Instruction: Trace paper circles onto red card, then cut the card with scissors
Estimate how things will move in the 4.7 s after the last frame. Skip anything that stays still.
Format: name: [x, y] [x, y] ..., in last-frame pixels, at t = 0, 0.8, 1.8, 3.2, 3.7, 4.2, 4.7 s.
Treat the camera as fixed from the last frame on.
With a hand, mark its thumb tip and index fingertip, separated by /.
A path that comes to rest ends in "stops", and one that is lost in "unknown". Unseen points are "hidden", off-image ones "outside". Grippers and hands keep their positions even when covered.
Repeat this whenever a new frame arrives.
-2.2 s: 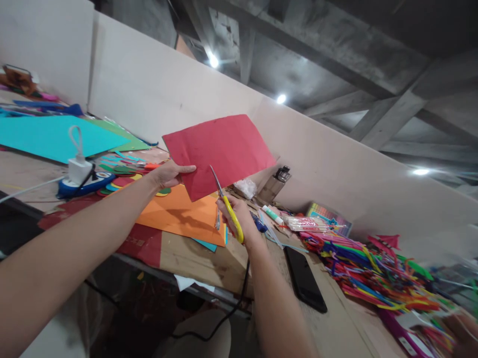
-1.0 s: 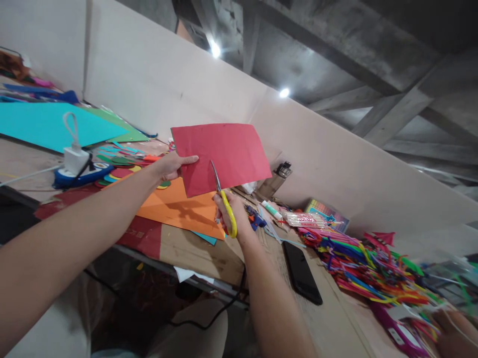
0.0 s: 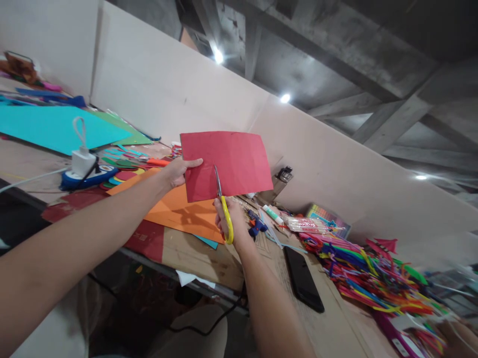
red card sheet: [226, 164] [223, 163] [228, 165] [230, 174] [228, 176] [225, 177] [230, 178]
left hand: [205, 161]/[205, 155] [205, 160]/[204, 151] [209, 164]/[209, 152] [215, 172]/[215, 160] [215, 172]/[215, 164] stops
right hand: [213, 200]/[212, 205] [212, 201]/[214, 208] [213, 200]/[215, 208] [220, 195]/[221, 210] [220, 194]/[221, 208] stops

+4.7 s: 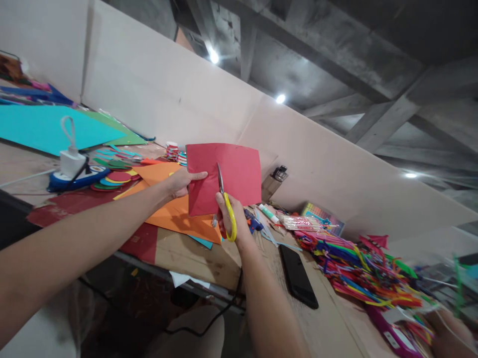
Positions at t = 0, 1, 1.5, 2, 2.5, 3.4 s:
red card sheet: [224, 177] [219, 155] [200, 114] [194, 125] [205, 134] [209, 129]
yellow-handled scissors: [226, 204] [227, 201] [245, 196] [223, 203] stops
left hand: [210, 174]/[211, 167] [193, 154]/[196, 153] [176, 133]/[182, 131] [191, 151]/[188, 132] [197, 156]/[197, 142] [198, 160]/[199, 147]
right hand: [216, 192]/[218, 207] [218, 203]/[225, 196] [235, 193]/[237, 187] [214, 197]/[216, 208] [212, 199]/[216, 210] [211, 200]/[215, 210]

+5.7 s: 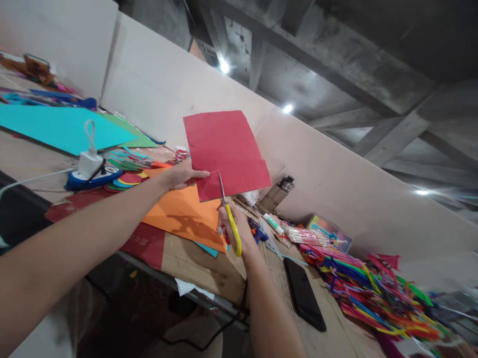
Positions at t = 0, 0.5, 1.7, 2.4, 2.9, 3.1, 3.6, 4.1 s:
red card sheet: [226, 154] [225, 154] [225, 154] [226, 159] [221, 169] [223, 156] stops
left hand: [213, 175]/[215, 164] [212, 174]/[215, 163] [213, 175]/[216, 164] [213, 169]/[215, 161] [205, 159]/[208, 158] [205, 159]/[208, 153] stops

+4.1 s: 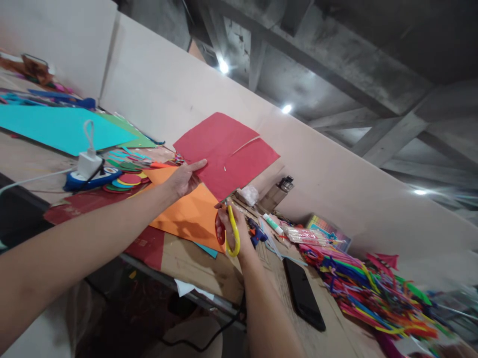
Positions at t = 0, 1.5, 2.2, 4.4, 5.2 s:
red card sheet: [224, 154] [212, 149] [202, 169] [226, 166] [198, 136]
left hand: [207, 161]/[209, 154] [217, 175]/[217, 174] [212, 179]/[213, 185] [207, 162]/[213, 164] [198, 159]/[197, 157]
right hand: [218, 209]/[217, 211] [229, 200]/[224, 209] [221, 202]/[217, 207] [222, 206]/[224, 213] unknown

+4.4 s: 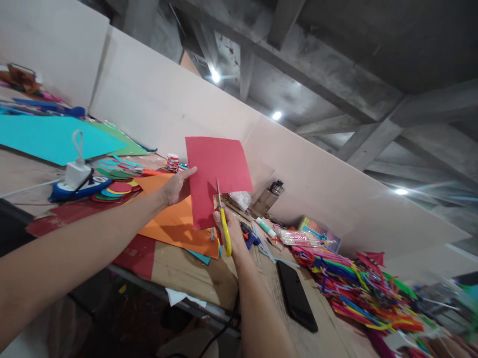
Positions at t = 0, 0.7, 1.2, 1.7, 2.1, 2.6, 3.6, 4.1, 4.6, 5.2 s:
red card sheet: [217, 172] [189, 144] [200, 147] [202, 149] [207, 156] [205, 158] [205, 159] [208, 166] [209, 168] [212, 169]
left hand: [198, 169]/[204, 171] [190, 166]/[188, 164] [200, 171]/[199, 171] [205, 177]/[202, 175] [209, 182]/[206, 180] [210, 183]/[206, 182] [210, 183]/[206, 182] [211, 190]/[208, 188] [210, 187]/[206, 185] [209, 186]/[206, 184]

